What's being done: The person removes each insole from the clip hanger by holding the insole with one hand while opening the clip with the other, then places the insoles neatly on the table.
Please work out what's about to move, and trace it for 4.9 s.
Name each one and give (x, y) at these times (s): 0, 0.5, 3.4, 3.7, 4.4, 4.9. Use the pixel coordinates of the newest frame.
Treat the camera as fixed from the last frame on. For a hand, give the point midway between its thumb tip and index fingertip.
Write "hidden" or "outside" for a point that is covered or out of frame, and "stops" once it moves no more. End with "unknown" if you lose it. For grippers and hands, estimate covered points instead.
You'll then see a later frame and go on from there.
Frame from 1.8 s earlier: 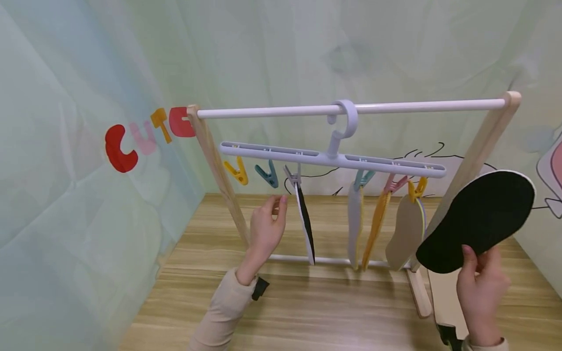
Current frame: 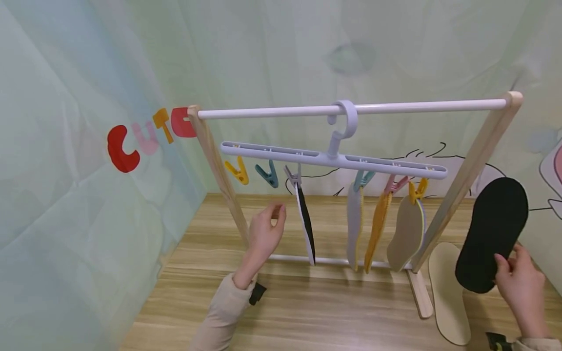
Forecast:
black insole: (492, 234) (477, 243) (457, 288) stops
left hand: (275, 206) (274, 208) (277, 211) (277, 207) (275, 194) (278, 191)
right hand: (491, 245) (481, 254) (470, 276) (469, 260) (468, 241) (454, 235)

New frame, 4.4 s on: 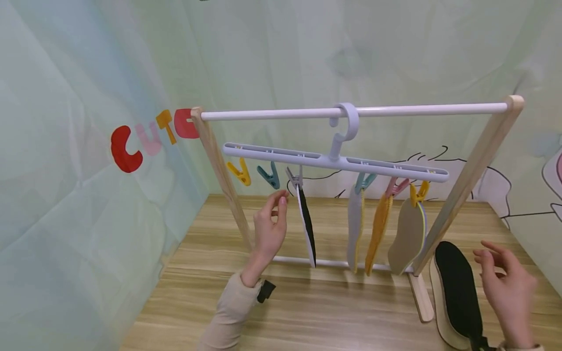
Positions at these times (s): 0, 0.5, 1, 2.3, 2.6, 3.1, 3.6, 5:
left hand: (277, 195) (280, 192) (278, 183) (283, 173) (287, 173) (290, 173) stops
right hand: (469, 244) (455, 238) (427, 237) (332, 238) (320, 239) (309, 240) (305, 238) (303, 243)

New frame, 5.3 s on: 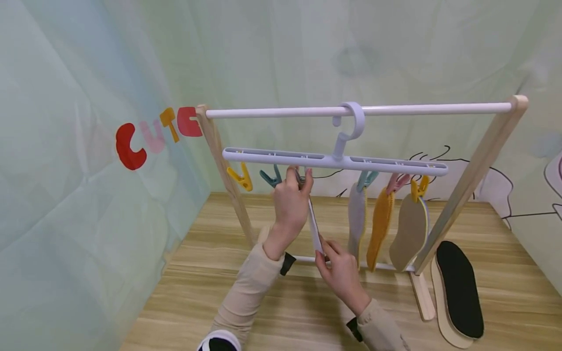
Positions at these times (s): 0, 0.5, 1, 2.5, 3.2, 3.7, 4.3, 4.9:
white textured insole with black back: (315, 229) (316, 229) (321, 232) (345, 237) (379, 235) (404, 233) (436, 233) (454, 235)
left hand: (296, 172) (297, 172) (296, 172) (292, 166) (290, 161) (293, 171) (295, 179) (301, 186)
right hand: (306, 243) (308, 244) (313, 247) (336, 258) (366, 258) (388, 256) (418, 257) (435, 258)

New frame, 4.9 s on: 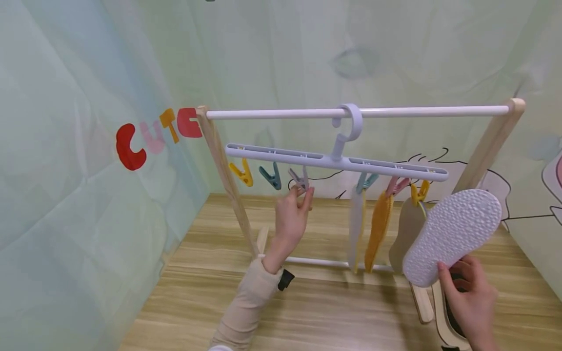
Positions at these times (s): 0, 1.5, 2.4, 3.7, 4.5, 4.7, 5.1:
white textured insole with black back: (452, 236) (462, 253) (463, 273) (459, 288) (462, 292) stops
left hand: (300, 187) (303, 204) stops
right hand: (433, 259) (464, 261) (463, 269) (465, 275) (466, 281) (469, 281) (477, 268)

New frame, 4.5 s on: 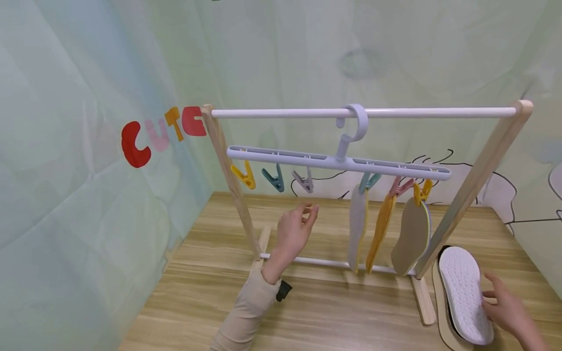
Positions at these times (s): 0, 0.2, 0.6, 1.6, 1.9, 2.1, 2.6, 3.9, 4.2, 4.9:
left hand: (305, 205) (305, 204) (308, 204) (325, 196) (334, 192) (339, 190) (349, 178) (358, 175) (362, 174) (363, 174)
right hand: (470, 285) (473, 284) (482, 271) (462, 248) (429, 248) (412, 247) (372, 242) (345, 234) (345, 235) (347, 239)

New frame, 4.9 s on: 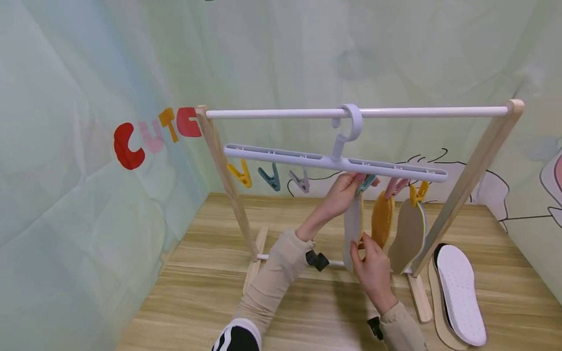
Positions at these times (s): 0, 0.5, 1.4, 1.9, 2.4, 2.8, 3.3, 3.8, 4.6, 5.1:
gray insole with yellow edge: (353, 229) (354, 231) (353, 236) (363, 238) (372, 242) (382, 241) (399, 240) (412, 240) (442, 243) (469, 248)
left hand: (359, 174) (358, 175) (357, 176) (358, 176) (358, 176) (357, 175) (355, 176) (353, 181) (341, 210) (338, 215)
right hand: (343, 239) (345, 241) (346, 246) (355, 251) (364, 256) (373, 255) (394, 252) (408, 251) (438, 256) (458, 260)

